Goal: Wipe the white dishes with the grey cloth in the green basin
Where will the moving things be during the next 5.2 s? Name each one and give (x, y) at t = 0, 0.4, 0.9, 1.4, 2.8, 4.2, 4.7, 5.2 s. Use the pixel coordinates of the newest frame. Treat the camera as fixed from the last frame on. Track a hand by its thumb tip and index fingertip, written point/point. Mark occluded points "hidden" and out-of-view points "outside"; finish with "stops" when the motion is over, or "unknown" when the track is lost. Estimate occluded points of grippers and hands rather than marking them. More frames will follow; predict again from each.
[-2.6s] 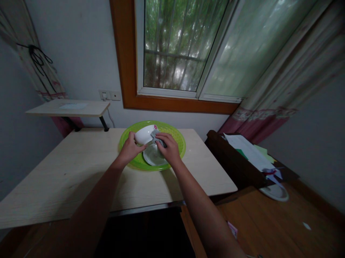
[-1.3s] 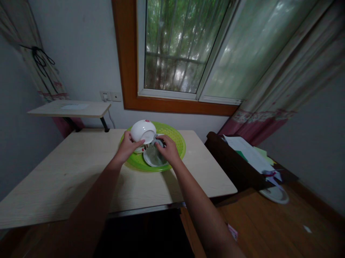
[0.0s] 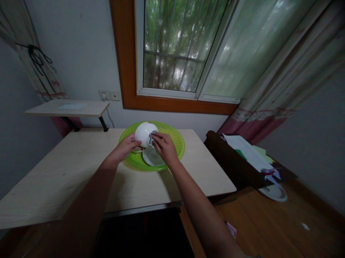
grey cloth: (153, 141) (151, 146) (154, 141) (154, 143) (155, 145) (154, 147) (151, 152) (156, 141)
right hand: (154, 142)/(150, 137) (152, 146)/(149, 142) (156, 142)/(152, 137) (155, 142)/(154, 139) (159, 140)/(157, 138) (160, 139)/(159, 138) (153, 143)/(152, 142) (161, 138)/(159, 133)

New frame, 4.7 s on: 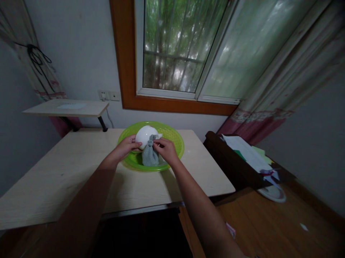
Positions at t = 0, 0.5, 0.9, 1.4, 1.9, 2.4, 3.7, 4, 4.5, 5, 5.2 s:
white bowl with pink flower: (145, 135) (146, 138) (146, 136) (146, 135) (145, 137) (145, 135) (145, 136) (145, 139) (145, 144) (148, 139) (147, 140)
grey cloth: (150, 152) (155, 142) (148, 143) (148, 142) (156, 146) (158, 140) (159, 139) (158, 136) (146, 136) (162, 137) (157, 133)
left hand: (143, 144)/(145, 139) (144, 145)/(145, 140) (144, 146)/(145, 141) (144, 145)/(145, 140) (143, 144)/(144, 138) (141, 142)/(143, 135) (144, 146)/(137, 136) (146, 147)/(139, 138) (149, 153)/(146, 140) (146, 147)/(139, 138) (147, 148)/(140, 139)
right hand: (153, 144)/(151, 143) (161, 138)/(158, 134) (154, 146)/(148, 143) (154, 145)/(147, 141) (161, 140)/(159, 137) (152, 140)/(159, 133) (153, 141)/(159, 131) (159, 138)/(156, 132) (152, 145)/(147, 138) (163, 136)/(160, 132) (159, 139)/(156, 133)

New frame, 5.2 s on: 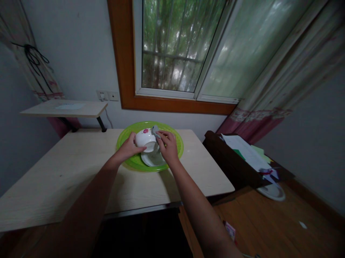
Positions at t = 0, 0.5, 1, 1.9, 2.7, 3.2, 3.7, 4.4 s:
grey cloth: (156, 133) (159, 133) (160, 139) (154, 134) (153, 132) (160, 138) (153, 133) (152, 130)
right hand: (159, 139)/(155, 133) (160, 137)/(157, 131) (162, 136)/(158, 134) (155, 142)/(151, 134) (153, 142)/(150, 133) (155, 139)/(156, 130) (153, 144)/(151, 134) (153, 142)/(150, 132)

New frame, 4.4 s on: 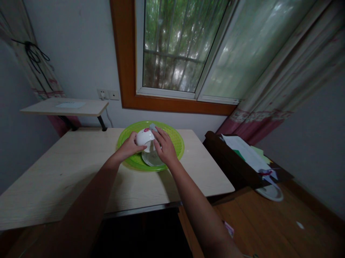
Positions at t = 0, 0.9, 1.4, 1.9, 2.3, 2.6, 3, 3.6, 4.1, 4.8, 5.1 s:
white bowl with pink flower: (146, 139) (145, 137) (143, 133) (146, 139) (144, 135) (141, 132) (144, 134) (147, 136) (150, 140) (148, 139) (147, 138)
grey cloth: (154, 130) (154, 131) (157, 133) (156, 132) (158, 134) (156, 136) (159, 137) (161, 140) stops
left hand: (146, 147)/(140, 139) (144, 143)/(138, 136) (142, 138)/(135, 133) (144, 142)/(140, 136) (142, 138)/(138, 133) (139, 134)/(135, 131) (142, 137)/(139, 133) (143, 140)/(140, 135) (146, 141)/(143, 134) (144, 140)/(140, 136) (142, 138)/(138, 135)
right hand: (155, 142)/(152, 131) (154, 144)/(153, 132) (155, 142)/(154, 134) (154, 143)/(154, 131) (155, 143)/(154, 133) (153, 145)/(151, 137) (151, 144)/(155, 130) (152, 142)/(158, 130) (155, 141)/(158, 130) (162, 136)/(159, 130) (162, 137)/(160, 132)

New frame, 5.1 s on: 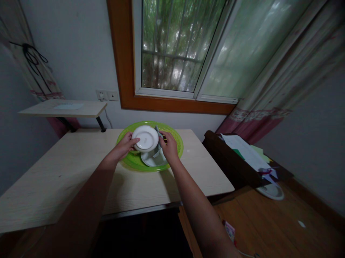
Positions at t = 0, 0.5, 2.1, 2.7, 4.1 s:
grey cloth: (160, 140) (158, 151) (154, 139) (148, 148) (143, 150)
right hand: (160, 137)/(158, 132) (158, 135)/(156, 132) (152, 145)/(147, 143) (152, 143)/(152, 139) (151, 148)/(144, 141)

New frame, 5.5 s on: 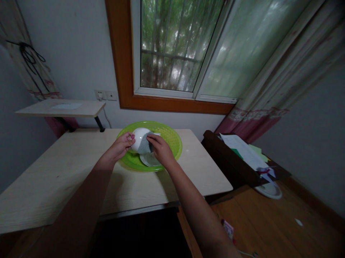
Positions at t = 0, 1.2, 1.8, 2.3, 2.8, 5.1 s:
white bowl with pink flower: (140, 140) (130, 131) (136, 139) (136, 139) (136, 137) (135, 139)
grey cloth: (147, 145) (161, 149) (160, 148) (162, 148) (164, 139) (141, 127)
white bowl: (157, 134) (157, 134) (157, 134) (149, 134) (153, 120) (138, 113)
left hand: (136, 140)/(133, 136) (130, 134)/(127, 129) (135, 143)/(136, 138) (137, 147)/(137, 142) (139, 129)/(139, 130) (134, 119)/(135, 123)
right hand: (153, 145)/(144, 138) (168, 141)/(163, 140) (157, 140)/(155, 134) (157, 139)/(156, 137) (160, 133)/(160, 132) (140, 136)/(140, 131)

